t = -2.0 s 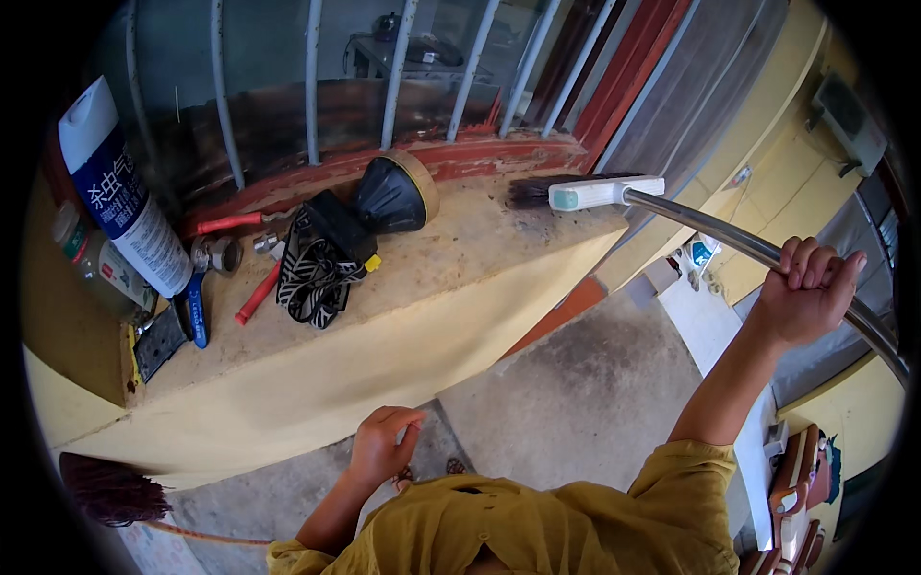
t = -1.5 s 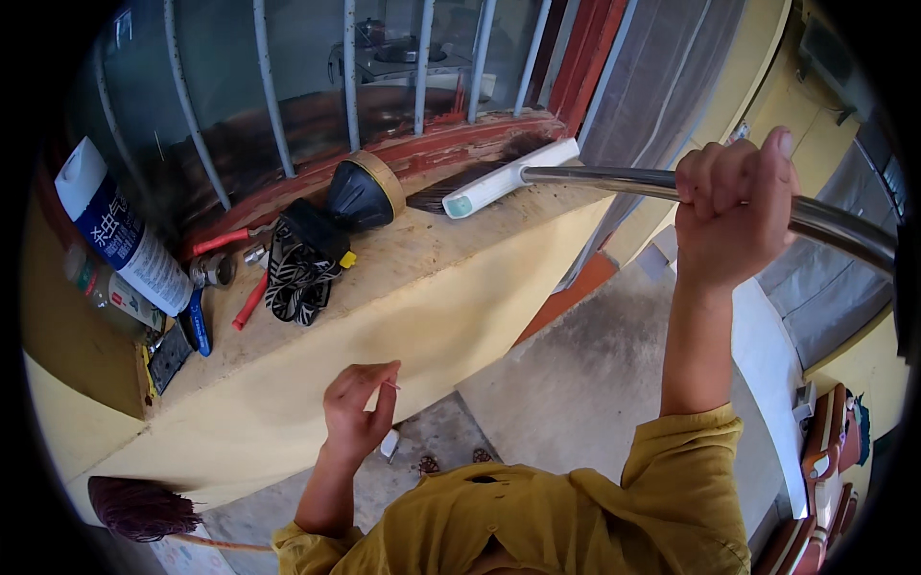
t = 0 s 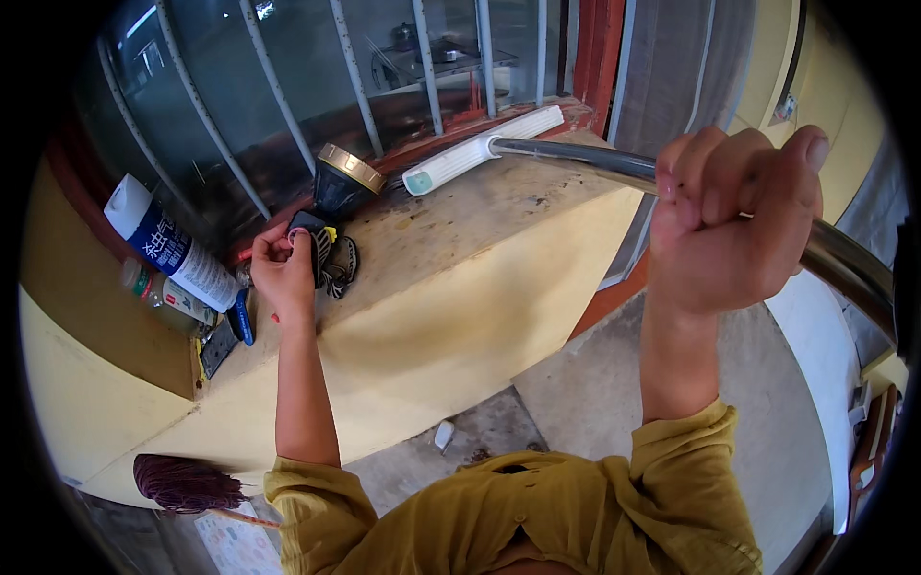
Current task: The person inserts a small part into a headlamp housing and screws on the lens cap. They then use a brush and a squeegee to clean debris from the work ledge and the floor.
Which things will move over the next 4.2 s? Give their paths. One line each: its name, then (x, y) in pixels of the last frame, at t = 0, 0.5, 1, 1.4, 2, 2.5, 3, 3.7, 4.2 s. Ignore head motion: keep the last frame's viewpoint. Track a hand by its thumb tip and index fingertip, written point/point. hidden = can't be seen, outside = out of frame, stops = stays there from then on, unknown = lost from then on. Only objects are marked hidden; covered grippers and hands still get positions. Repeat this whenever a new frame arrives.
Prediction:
white broom with metal handle: (616, 161) (675, 176) (529, 244) (682, 206) (646, 226) (611, 222) (768, 179) (742, 296) (641, 573)
black headlamp with gold rim and patterned strap: (334, 208) (333, 206) (334, 208) (339, 216) (350, 219) (344, 240) stops
small thin pink ring: (299, 233) (303, 225) (306, 226) (339, 237) (350, 245) (345, 364) (498, 480) outside outside
left hand: (298, 228)/(287, 225) (304, 222)/(294, 221) (306, 224)/(296, 224) (339, 235)/(322, 232) (348, 245)/(336, 238) (341, 352)/(341, 332) (499, 478)/(505, 471) outside/(522, 572) outside

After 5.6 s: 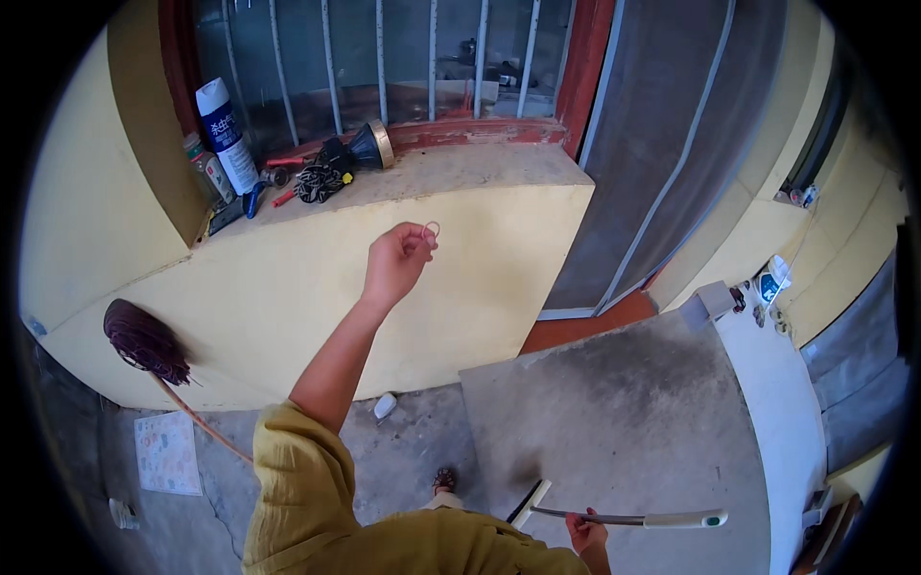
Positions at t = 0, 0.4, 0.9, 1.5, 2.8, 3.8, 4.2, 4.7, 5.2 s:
white broom with metal handle: (607, 519) (591, 505) (591, 466) (566, 504) (614, 530) (506, 516) (425, 530) (415, 504) (399, 507)
left hand: (430, 239)/(429, 238) (445, 177)/(443, 153) (392, 495)/(392, 488) (389, 542)/(388, 537) outside outside outside outside outside
right hand: (584, 523)/(589, 508) (591, 490)/(582, 487) (585, 463)/(588, 465) (553, 533)/(558, 529) (602, 536)/(607, 542) (512, 545)/(519, 547) (424, 557)/(430, 557) (426, 514)/(426, 524) (409, 515)/(411, 528)

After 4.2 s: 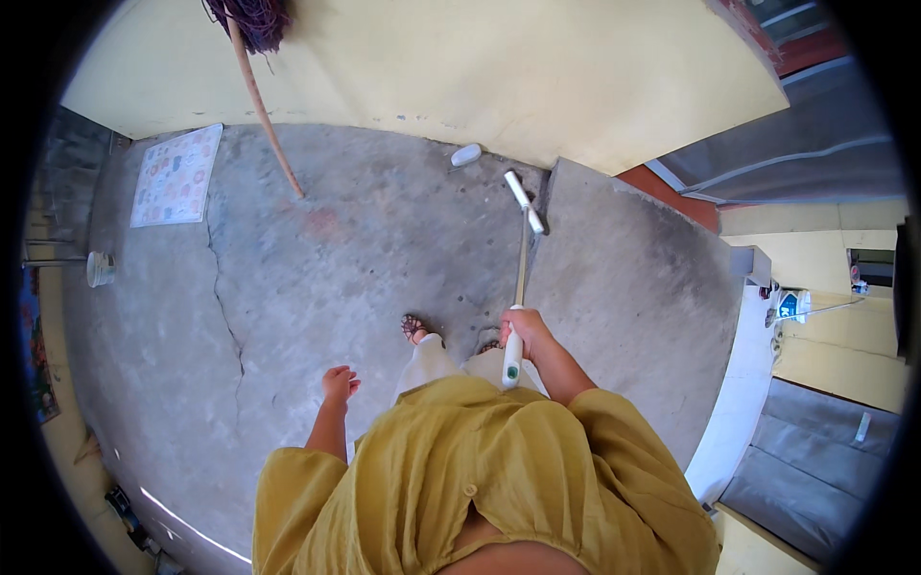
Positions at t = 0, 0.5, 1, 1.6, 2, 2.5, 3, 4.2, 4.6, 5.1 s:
white broom with metal handle: (521, 280) (524, 246) (489, 248) (503, 227) (386, 236) (371, 149) (314, 204) (537, 250) (584, 215) (533, 257)
left hand: (348, 371)/(348, 365) (356, 352)/(355, 347) (398, 388)/(395, 385) (386, 350)/(384, 346) (339, 374)/(339, 372) (370, 370)/(370, 368) (466, 303)/(466, 306) (568, 190)/(566, 193) (566, 177)/(564, 180) (546, 152)/(544, 154)
right hand: (503, 313)/(509, 315) (529, 261)/(527, 273) (493, 262)/(494, 276) (512, 237)/(511, 251) (411, 232)/(412, 250) (383, 150)/(387, 160) (327, 182)/(338, 185) (505, 202)/(502, 206) (539, 195)/(539, 194) (488, 274)/(490, 264)

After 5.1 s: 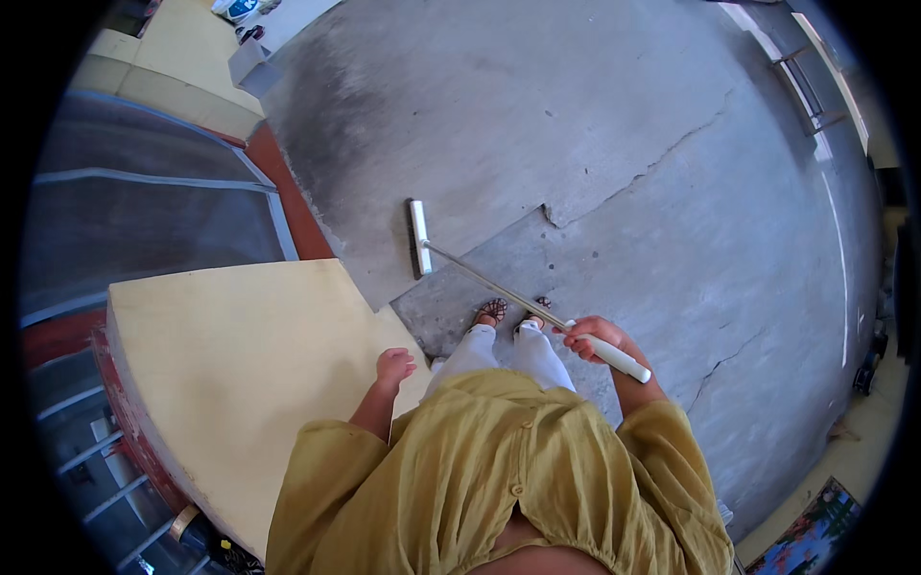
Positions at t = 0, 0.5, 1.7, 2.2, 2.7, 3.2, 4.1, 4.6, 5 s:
white broom with metal handle: (518, 300) (697, 279) (571, 167) (687, 290) (685, 128) (650, 65) (694, 95) (751, 166) (759, 209)
left hand: (408, 353)/(408, 349) (459, 316)/(457, 310) (457, 279)/(456, 300) (485, 216)/(490, 234) (541, 122)/(534, 123) (561, 78)/(559, 82) (560, 33)/(558, 36) (685, 55)/(684, 59) (745, 88)/(743, 90)
right hand: (572, 329)/(560, 331) (685, 295)/(689, 295) (619, 201)/(611, 198) (686, 268)/(685, 270) (692, 125)/(689, 127) (663, 77)/(656, 82) (694, 96)/(697, 100) (752, 171)/(750, 173) (768, 217)/(765, 218)

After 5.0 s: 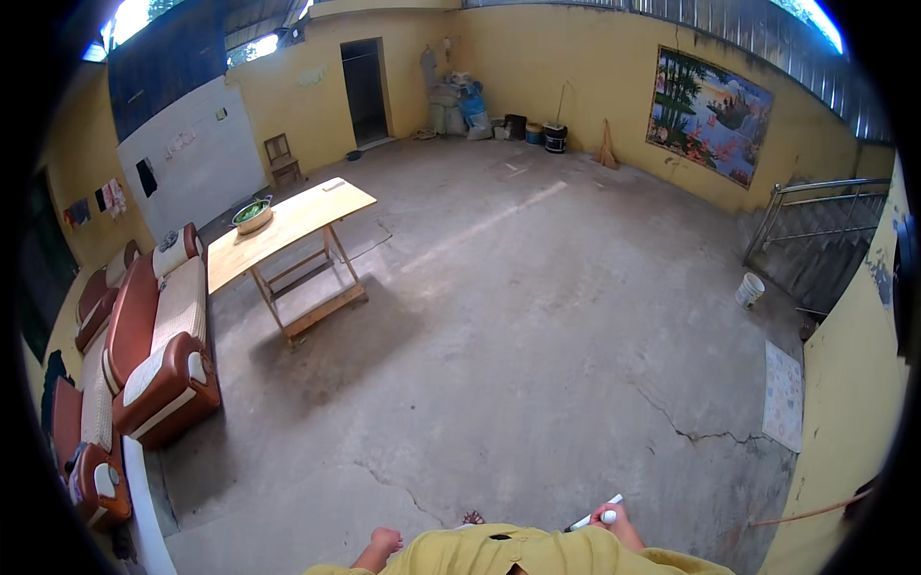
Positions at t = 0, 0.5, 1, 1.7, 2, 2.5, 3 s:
white broom with metal handle: (603, 515) (597, 407) (542, 295) (540, 234) (543, 226) (556, 204) (547, 173)
left hand: (406, 518)/(408, 517) (424, 366)/(426, 367) (387, 352)/(390, 355) (431, 250)/(431, 254) (422, 250)/(422, 254) (487, 172)/(487, 174) (465, 189)/(464, 191)
right hand: (607, 499)/(607, 501) (603, 410)/(599, 410) (548, 290)/(550, 292) (554, 228)/(550, 225) (559, 222)/(555, 219) (564, 200)/(560, 199) (556, 170)/(554, 168)

